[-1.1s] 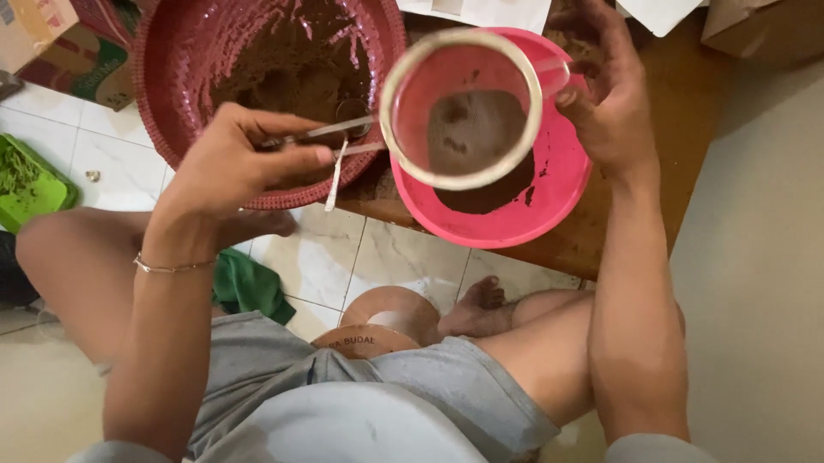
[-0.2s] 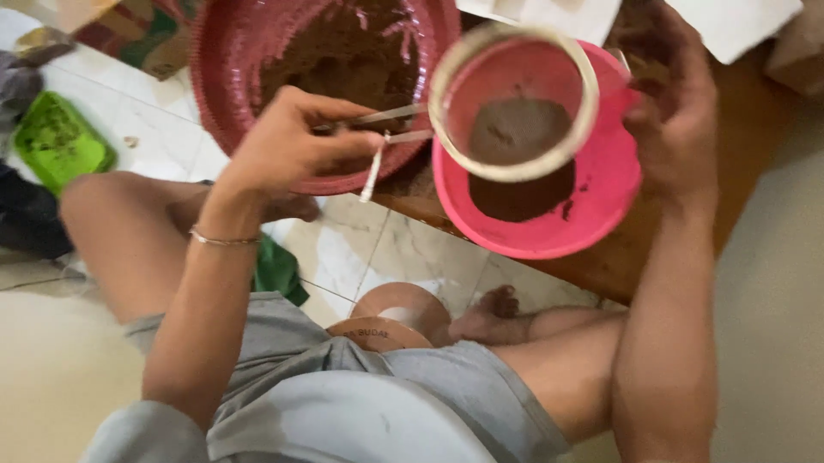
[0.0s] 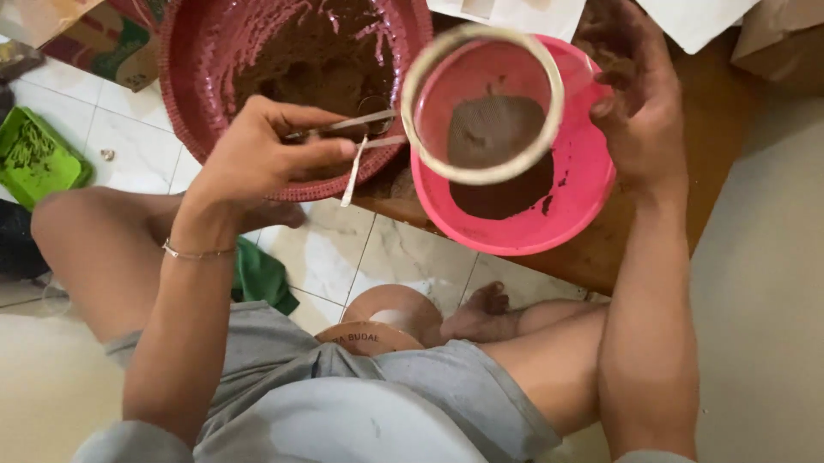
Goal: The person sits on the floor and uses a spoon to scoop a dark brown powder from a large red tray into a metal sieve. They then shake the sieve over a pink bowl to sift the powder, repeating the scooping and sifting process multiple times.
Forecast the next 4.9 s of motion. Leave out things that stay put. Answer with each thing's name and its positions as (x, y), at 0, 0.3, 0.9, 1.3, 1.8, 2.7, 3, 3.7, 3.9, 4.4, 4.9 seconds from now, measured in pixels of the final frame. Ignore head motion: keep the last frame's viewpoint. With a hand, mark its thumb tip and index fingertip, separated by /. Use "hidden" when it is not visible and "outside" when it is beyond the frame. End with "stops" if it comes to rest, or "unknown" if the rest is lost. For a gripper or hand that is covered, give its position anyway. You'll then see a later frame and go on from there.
metal sieve: (482, 104) (497, 117) (383, 51) (227, 103) (233, 111) (217, 99) (208, 96) (209, 95) (216, 96) (217, 90) (213, 78)
metal spoon: (360, 150) (360, 150) (360, 150) (360, 150) (353, 154) (286, 89) (369, 102) (299, 88) (246, 96) (329, 101) (352, 100)
left hand: (352, 152)/(358, 131) (356, 161)/(369, 136) (268, 145)/(278, 128) (205, 208)/(202, 194) (226, 205)/(223, 192) (220, 202)/(222, 184) (217, 201)/(219, 183) (219, 198)/(221, 182) (222, 199)/(224, 182) (226, 194)/(228, 177) (228, 191)/(227, 172)
right hand: (591, 114)/(613, 2) (585, 86)/(609, 14) (588, 84)/(603, 27) (347, 212)/(371, 203) (352, 187)/(354, 211) (294, 149)/(294, 121) (361, 142)/(377, 128) (301, 143)/(306, 137) (249, 153)/(261, 136) (332, 151)/(331, 139) (354, 151)/(360, 117)

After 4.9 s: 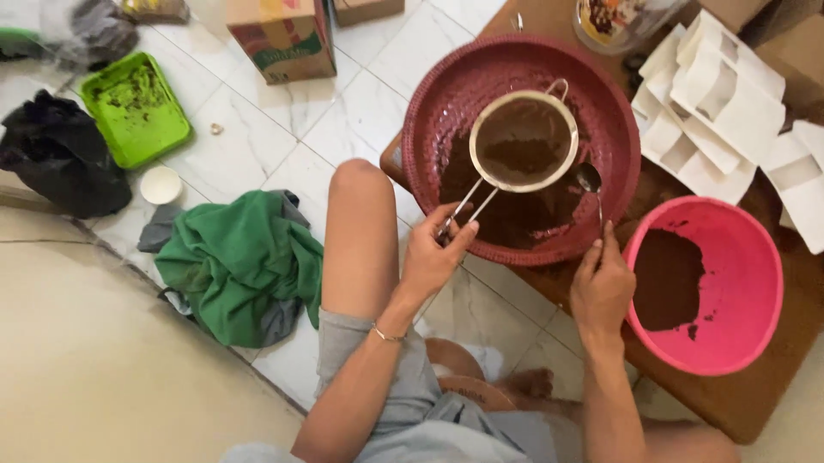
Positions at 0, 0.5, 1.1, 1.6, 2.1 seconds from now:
metal sieve: (523, 143) (529, 149) (524, 153) (516, 143) (554, 94)
metal spoon: (599, 202) (588, 184) (600, 171) (563, 170) (615, 131)
left hand: (474, 228)/(471, 208) (478, 231)/(475, 211) (475, 233)/(472, 214) (460, 229)/(461, 210) (460, 154)/(459, 128)
right hand: (599, 245)/(608, 220) (587, 189)/(586, 177) (610, 194)/(604, 172) (579, 196)/(564, 173) (626, 152)/(618, 136)

